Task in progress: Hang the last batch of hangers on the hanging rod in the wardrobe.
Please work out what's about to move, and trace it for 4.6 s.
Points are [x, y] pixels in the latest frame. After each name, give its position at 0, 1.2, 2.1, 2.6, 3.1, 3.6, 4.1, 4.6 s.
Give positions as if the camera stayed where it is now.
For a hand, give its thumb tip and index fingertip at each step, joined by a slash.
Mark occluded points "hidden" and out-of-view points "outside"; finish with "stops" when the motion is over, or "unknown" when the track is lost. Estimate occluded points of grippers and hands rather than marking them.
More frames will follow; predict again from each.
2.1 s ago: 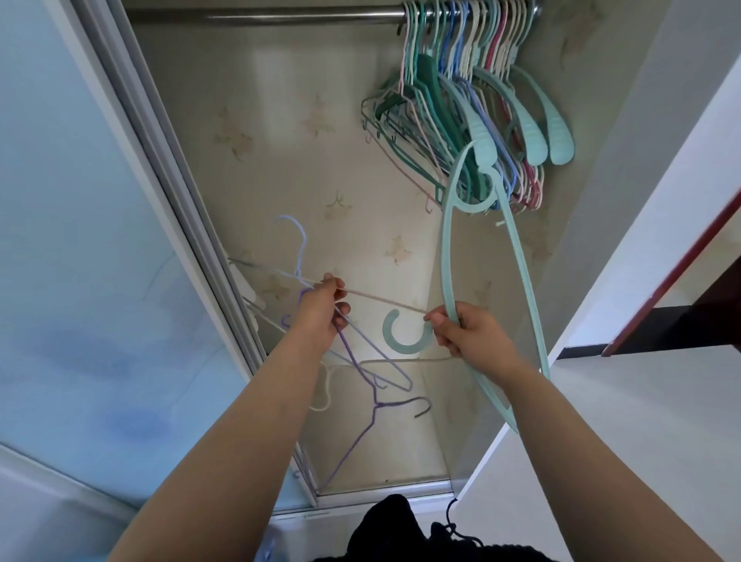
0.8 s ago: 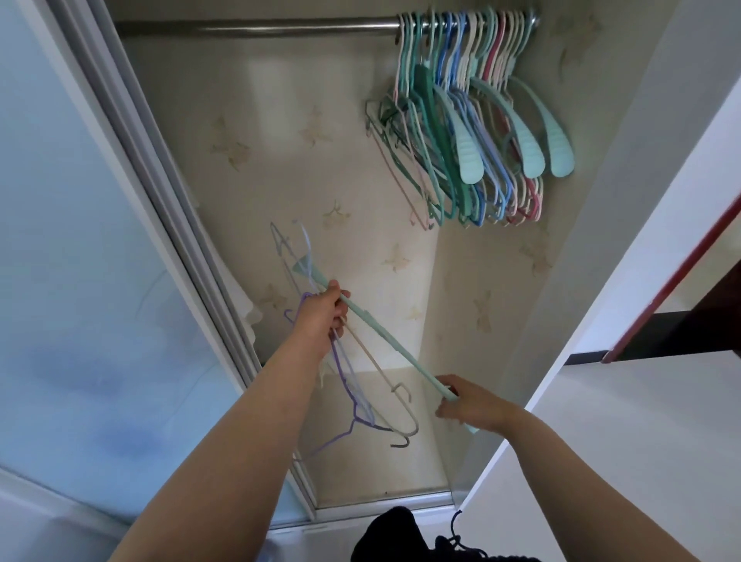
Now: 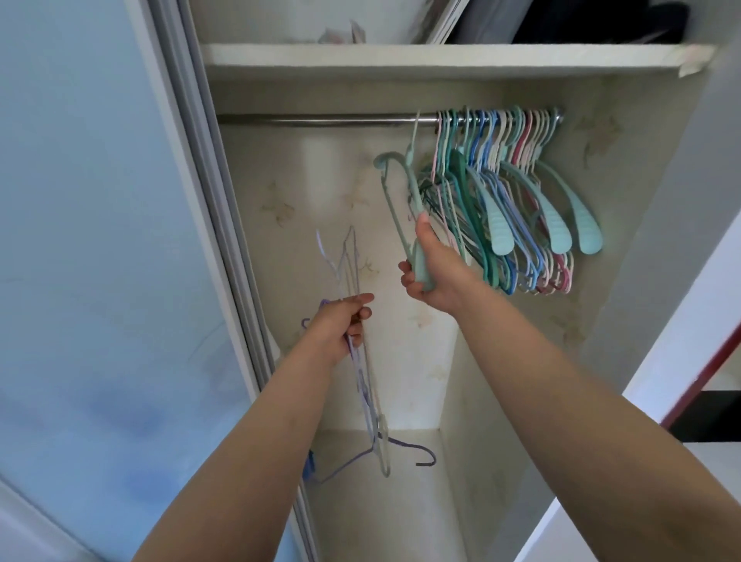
wide mint plastic hanger: [408, 214] [443, 206] stops
cream wire hanger: [366, 348] [394, 358] [421, 342] [407, 327] [398, 306] [377, 295] [386, 195] [428, 213]
light blue wire hanger: [357, 342] [367, 350] [336, 375] [336, 381] [339, 379] [353, 371] [364, 330] [382, 327]
purple wire hanger: [357, 419] [372, 422] [350, 425] [348, 424] [350, 424] [366, 436] [353, 394] [365, 416]
left hand: [360, 305]/[373, 299] [371, 310]/[387, 301] [325, 341]/[333, 320] [309, 343]/[310, 345] [304, 343]/[310, 342] [340, 313]/[345, 327] [353, 281]/[358, 273] [370, 284]/[370, 273]
right hand: [414, 214]/[403, 243] [397, 397]/[395, 404] [432, 388]/[408, 367] [413, 418]/[472, 341] [434, 408]/[451, 335] [396, 312]/[395, 325] [390, 187]/[390, 218] [422, 247]/[427, 278]

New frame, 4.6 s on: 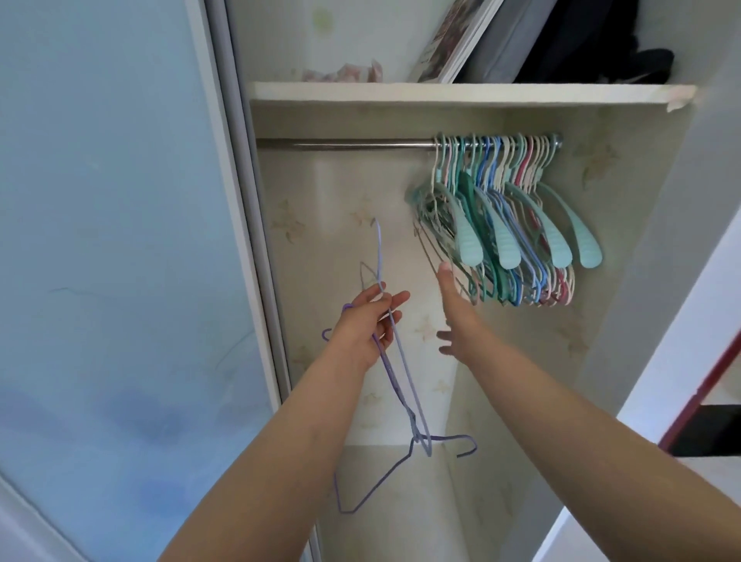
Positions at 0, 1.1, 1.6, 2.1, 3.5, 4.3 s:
light blue wire hanger: [396, 338] [418, 228] [430, 235] [430, 235] [430, 235] hidden
purple wire hanger: [384, 423] [366, 477] [374, 398] [394, 381] [417, 233] hidden
left hand: [387, 297]/[387, 287] [341, 343]/[396, 387] [357, 354]/[359, 348] [407, 373]/[390, 398] [360, 362]/[374, 364] outside
right hand: [438, 262]/[439, 292] [426, 226]/[404, 258] [432, 306]/[433, 337] [397, 389]/[389, 398] [446, 293]/[456, 290] unknown

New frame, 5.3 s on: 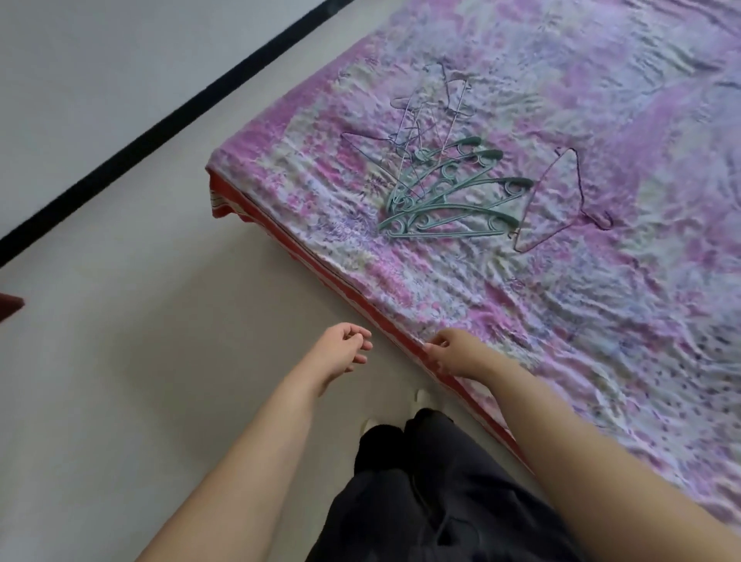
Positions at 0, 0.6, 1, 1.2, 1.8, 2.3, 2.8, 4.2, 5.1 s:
wide mint plastic hanger: [449, 222] [449, 222] [449, 222] [449, 222] [461, 227] [466, 212] [468, 212] [463, 216] [464, 210]
wide mint plastic hanger: [463, 199] [463, 199] [463, 199] [463, 199] [463, 199] [481, 180] [474, 183] stops
wide mint plastic hanger: [442, 182] [442, 182] [442, 182] [442, 182] [442, 182] [450, 172] [443, 165] [458, 130] [458, 130]
bunch of mint and wire hangers: [415, 148] [415, 148] [415, 148] [415, 148] [423, 151] [432, 150] [428, 142] [424, 143] [440, 161]
left hand: [355, 336]/[370, 335] [404, 229]/[414, 233] [420, 190]/[416, 194] [424, 196]/[418, 188] [425, 182]/[411, 176] [447, 166]/[431, 151] [437, 155]/[428, 155] [428, 152]/[417, 150] [440, 175]/[437, 182]
right hand: [424, 343]/[427, 350] [467, 231]/[466, 240] [452, 203]/[450, 212] [442, 199]/[445, 212] [452, 187]/[473, 222] [464, 186]/[484, 191] [463, 190]/[482, 194] [458, 188]/[476, 203] [469, 178]/[465, 202]

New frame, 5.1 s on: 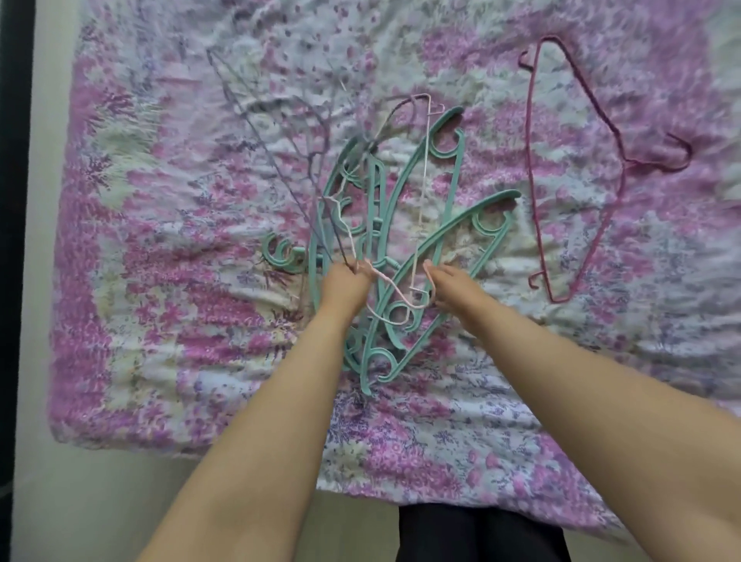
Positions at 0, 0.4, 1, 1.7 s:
dark pink wire hanger: [575, 168] [575, 168] [565, 177] [453, 294]
wide mint plastic hanger: [438, 284] [443, 272] [443, 274] [393, 418]
wide mint plastic hanger: [419, 214] [418, 223] [419, 229] [362, 372]
wide mint plastic hanger: [350, 255] [353, 244] [354, 253] outside
bunch of mint and wire hangers: [347, 220] [370, 230] [367, 238] [330, 476]
left hand: [367, 264]/[371, 278] [390, 294]/[355, 277] [382, 295]/[359, 282] [382, 456]/[362, 442]
right hand: [419, 253]/[430, 264] [434, 266]/[422, 275] [512, 269]/[590, 265] [479, 386]/[463, 380]

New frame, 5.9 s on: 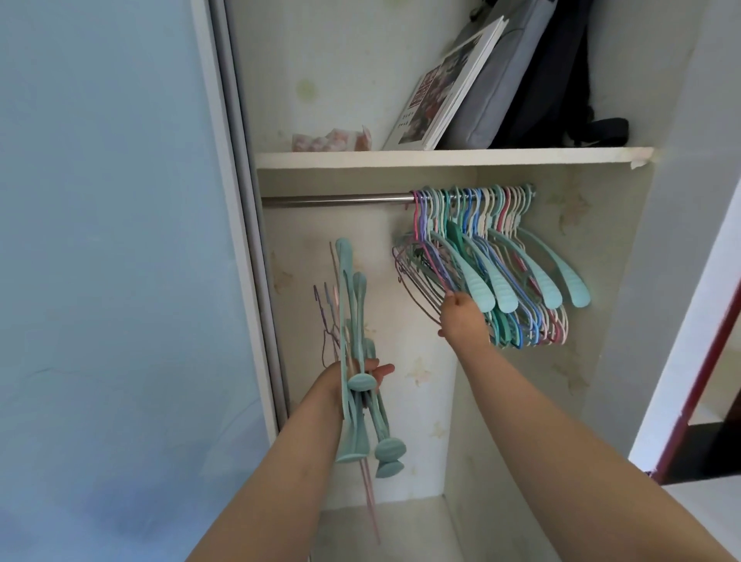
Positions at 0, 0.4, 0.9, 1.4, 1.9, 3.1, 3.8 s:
dark pink wire hanger: [423, 269] [426, 309] stops
wide mint plastic hanger: [380, 411] [418, 428] [443, 420] [476, 502] [401, 384] [423, 261] [431, 276]
wide mint plastic hanger: [370, 388] [399, 415] [398, 423] [373, 384] [366, 326] [348, 310] [408, 331]
wide mint plastic hanger: [350, 348] [363, 363] [362, 379] [359, 387] [344, 352] [336, 358] [344, 369]
bunch of mint and wire hangers: [353, 377] [381, 392] [375, 399] [361, 407] [340, 387] [345, 389] [355, 395]
left hand: [375, 362]/[369, 365] [411, 375]/[408, 381] [399, 394]/[403, 392] [373, 405]/[377, 404] [355, 371]/[360, 364] [350, 348]/[356, 348] [379, 382]/[370, 380]
right hand: [447, 291]/[440, 303] [417, 374]/[445, 396] [449, 454]/[442, 464] [483, 486]/[483, 490] [409, 359]/[407, 340] [408, 265]/[427, 251] [446, 346]/[431, 346]

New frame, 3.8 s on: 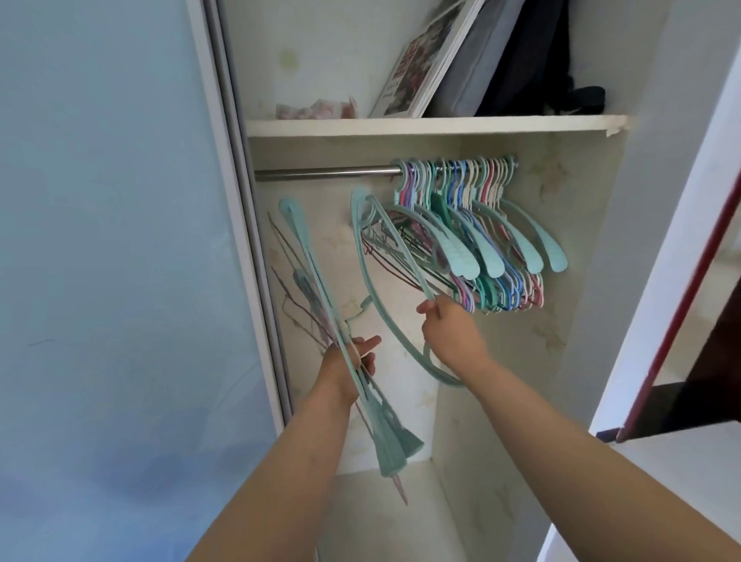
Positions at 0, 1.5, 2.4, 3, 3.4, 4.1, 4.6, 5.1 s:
wide mint plastic hanger: [399, 295] [416, 327] [375, 228] [398, 237] [403, 245] stops
wide mint plastic hanger: [338, 336] [326, 343] [328, 322] [323, 323] [334, 332] [383, 334] [389, 365] [433, 431]
bunch of mint and wire hangers: [350, 359] [343, 369] [348, 345] [345, 346] [354, 349] [345, 357] [350, 398] [350, 418]
left hand: [372, 347]/[364, 345] [358, 351]/[358, 357] [349, 311]/[350, 321] [352, 319]/[358, 325] [376, 330]/[372, 327] [356, 353]/[359, 351] [350, 363]/[355, 375] [355, 384]/[363, 375]
right hand: [435, 309]/[421, 310] [464, 394]/[478, 311] [382, 227]/[383, 243] [398, 233]/[401, 255] [346, 384]/[357, 409] [411, 407]/[392, 412] [463, 419]/[445, 427] [469, 447]/[472, 451]

